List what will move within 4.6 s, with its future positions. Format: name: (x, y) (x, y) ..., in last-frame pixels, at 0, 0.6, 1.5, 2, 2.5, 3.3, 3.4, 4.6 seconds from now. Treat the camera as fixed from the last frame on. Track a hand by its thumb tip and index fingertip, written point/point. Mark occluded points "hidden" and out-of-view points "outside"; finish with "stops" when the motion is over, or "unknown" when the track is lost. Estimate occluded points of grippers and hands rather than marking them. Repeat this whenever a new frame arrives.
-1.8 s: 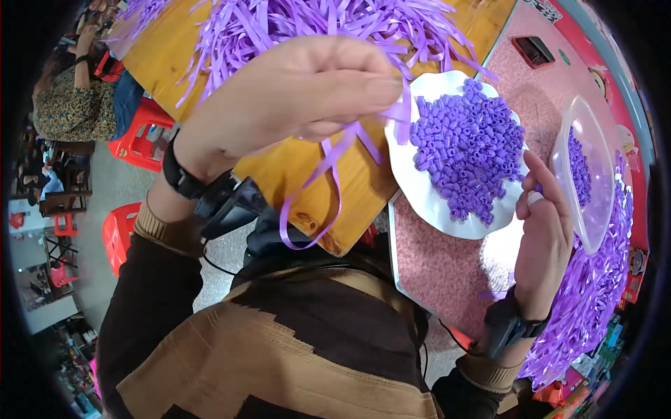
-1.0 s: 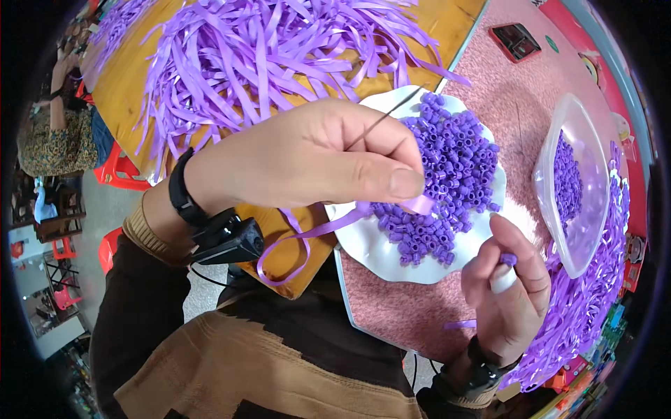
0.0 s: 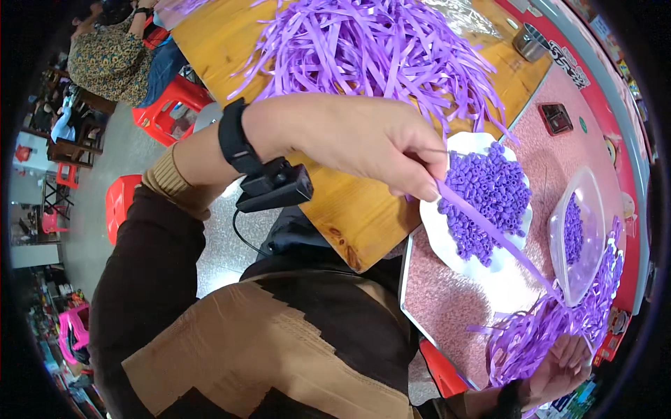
purple satin ribbon: (503, 241) (494, 284) (480, 287) (475, 319) (486, 341) (480, 335) (478, 335) (493, 332)
thin metal threading needle: hidden (455, 189) (453, 216) (439, 226) (474, 306) (510, 297) (509, 292) (545, 285)
left hand: (435, 201)/(429, 201) (424, 223)/(424, 219) (437, 279)/(479, 275) (426, 279)/(457, 276) (466, 323)/(479, 315) (496, 297)/(502, 290) (494, 295)/(500, 286) (516, 281)/(525, 272)
right hand: (586, 357)/(582, 356) (556, 395)/(551, 395) (539, 396)/(539, 393) (559, 386)/(561, 381) (594, 280)/(588, 277) (563, 243)/(565, 241) (558, 243)/(560, 240) (564, 295)/(556, 282)

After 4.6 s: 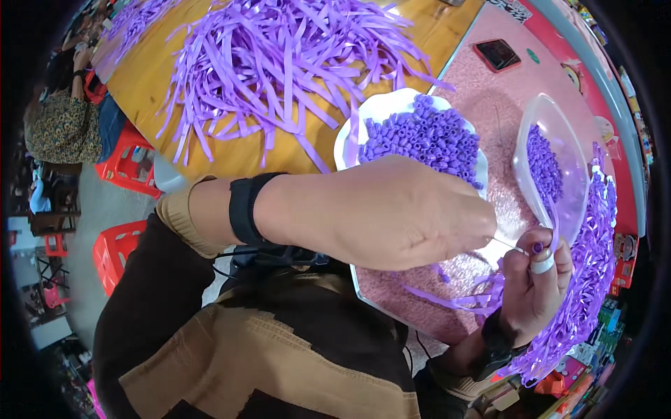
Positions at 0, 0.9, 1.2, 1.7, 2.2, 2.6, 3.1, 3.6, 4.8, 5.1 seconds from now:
purple satin ribbon: (461, 306) (461, 300) (459, 298) (459, 297) (458, 297) (468, 301) (461, 301) (432, 300) (452, 297) (457, 299)
thin metal threading needle: (505, 244) (481, 240) (477, 235) (479, 243) (482, 249) (475, 260) (484, 256) (496, 238) (483, 241) (484, 238)
small purple bead: (538, 248) (501, 249) (493, 245) (497, 251) (497, 256) (496, 268) (501, 263) (518, 247) (495, 247) (490, 242)
left hand: (464, 247)/(475, 234) (442, 245)/(441, 234) (430, 243)/(441, 227) (441, 250)/(446, 234) (450, 255)/(452, 242) (450, 266)/(465, 253) (452, 259)/(468, 244) (458, 246)/(466, 233) (449, 245)/(476, 226) (453, 240)/(506, 216)
right hand: (541, 248)/(529, 233) (493, 253)/(496, 238) (484, 248)/(493, 236) (485, 255)/(495, 241) (480, 265)/(499, 246) (473, 277)/(496, 258) (483, 274)/(493, 254) (524, 256)/(515, 228) (477, 252)/(494, 234) (511, 249)/(505, 229)

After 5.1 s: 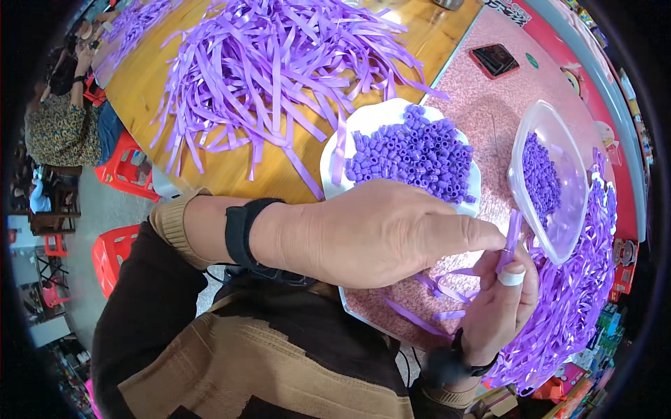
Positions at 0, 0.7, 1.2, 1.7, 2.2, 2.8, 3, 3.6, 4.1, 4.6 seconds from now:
thin metal threading needle: (475, 256) (478, 250) (481, 251) (480, 265) (475, 250) (472, 252) (473, 252) (473, 255) (473, 254) (486, 232)
small purple bead: (481, 260) (464, 249) (464, 249) (462, 257) hidden hidden hidden hidden hidden hidden
left hand: (442, 258)/(498, 235) (451, 258)/(497, 234) (446, 257)/(478, 246) (443, 262)/(473, 259) (443, 251)/(468, 242) (440, 256)/(467, 243) (440, 255)/(463, 243) (439, 257)/(461, 246) (440, 254)/(460, 244) (449, 237)/(466, 226)
right hand: (503, 267)/(498, 245) (507, 264)/(496, 253) (494, 266)/(490, 261) (499, 264)/(499, 261) (512, 265)/(504, 259) (501, 269)/(500, 258) (490, 274)/(497, 257) (485, 273)/(494, 255) (485, 271)/(490, 255) (486, 265)/(491, 254)

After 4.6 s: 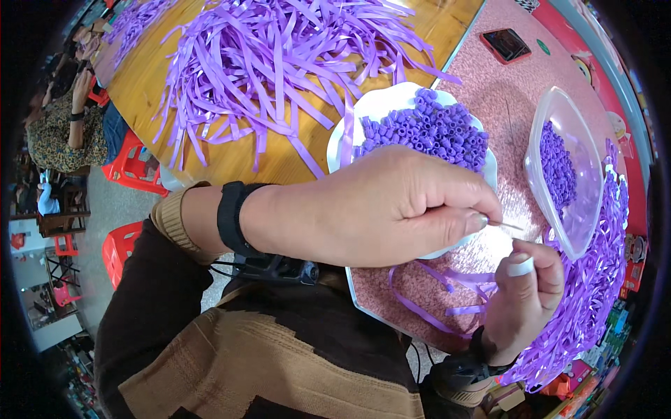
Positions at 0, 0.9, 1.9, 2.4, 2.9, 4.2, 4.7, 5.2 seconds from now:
purple satin ribbon: (463, 311) (461, 309) (461, 310) (459, 310) (449, 282) (436, 291) (436, 283) (444, 281)
thin metal threading needle: (504, 225) (490, 248) (483, 250) (480, 255) hidden hidden (463, 250) (453, 225)
small purple bead: hidden hidden (471, 243) (473, 245) (471, 254) (478, 256) (478, 259) (484, 268)
left hand: (466, 231)/(483, 219) (459, 250)/(479, 239) (450, 252)/(469, 233) (449, 252)/(425, 222) (445, 259)/(412, 222) (434, 242)/(405, 220) (434, 247)/(406, 227) (445, 256)/(406, 234)
right hand: (503, 260)/(508, 248) (524, 258)/(518, 249) (485, 267)/(498, 258) (477, 268)/(489, 260) (434, 292)/(462, 221) (454, 279)/(462, 238) (486, 267)/(464, 242) (467, 273)/(476, 255)

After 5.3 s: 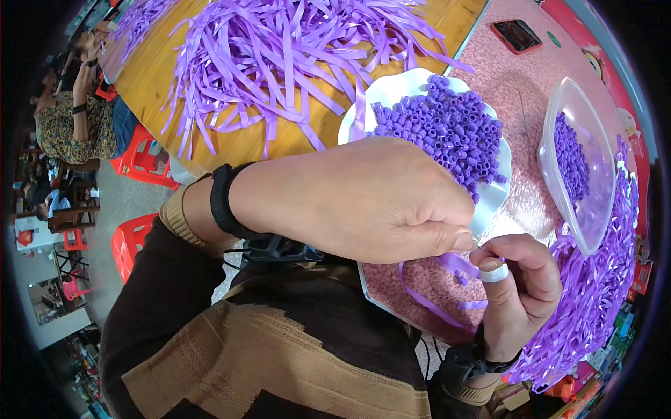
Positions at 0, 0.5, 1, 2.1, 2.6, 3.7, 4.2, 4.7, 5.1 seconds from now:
purple satin ribbon: (461, 272) (516, 219) (490, 92) (366, 165) (326, 176) (247, 267) (238, 264) (259, 198) (256, 217)
thin metal threading needle: (468, 205) (452, 170) outside hidden hidden hidden (135, 211) (168, 186) (192, 170)
small purple bead: (501, 260) hidden hidden (530, 330) hidden hidden hidden hidden hidden
left hand: (460, 244)/(415, 221) (422, 170)/(358, 167) (135, 11)/(128, 43) (94, 38)/(93, 52) (118, 23)/(122, 32) (141, 213)/(155, 209) (139, 222)/(146, 217) (193, 268)/(224, 210) (196, 223)/(217, 220)
right hand: (485, 263)/(495, 246) (549, 251)/(552, 234) (586, 267)/(586, 248) (563, 316)/(535, 314) (540, 309)/(536, 298) (179, 209)/(185, 208) (180, 204)/(181, 203) (192, 173)/(194, 162) (220, 175)/(220, 150)

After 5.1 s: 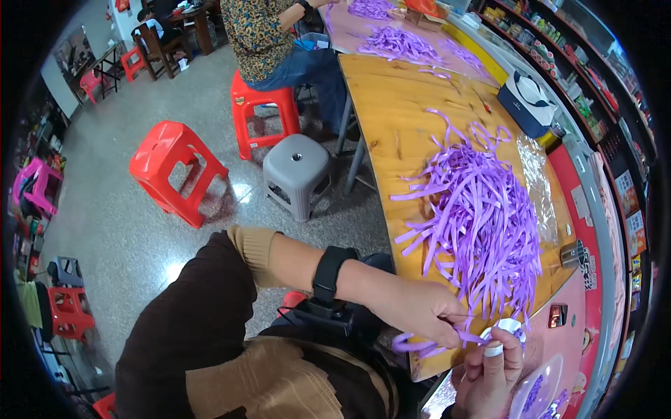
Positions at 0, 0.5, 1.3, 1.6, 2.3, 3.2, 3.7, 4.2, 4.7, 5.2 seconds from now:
purple satin ribbon: (435, 346) (429, 125) (395, 105) hidden hidden hidden (396, 94) stops
thin metal threading needle: (467, 315) hidden hidden hidden (458, 81) (543, 220) hidden hidden hidden hidden
left hand: (456, 347)/(442, 343) (464, 83)/(455, 89) (416, 100)/(412, 104) (480, 175)/(498, 172) (485, 311)/(498, 294) (544, 263)/(539, 198) (124, 23)/(117, 28) (148, 116)/(149, 83) (484, 403)/(479, 404) outside
right hand: (492, 343)/(493, 329) (464, 359)/(470, 332) outside unknown

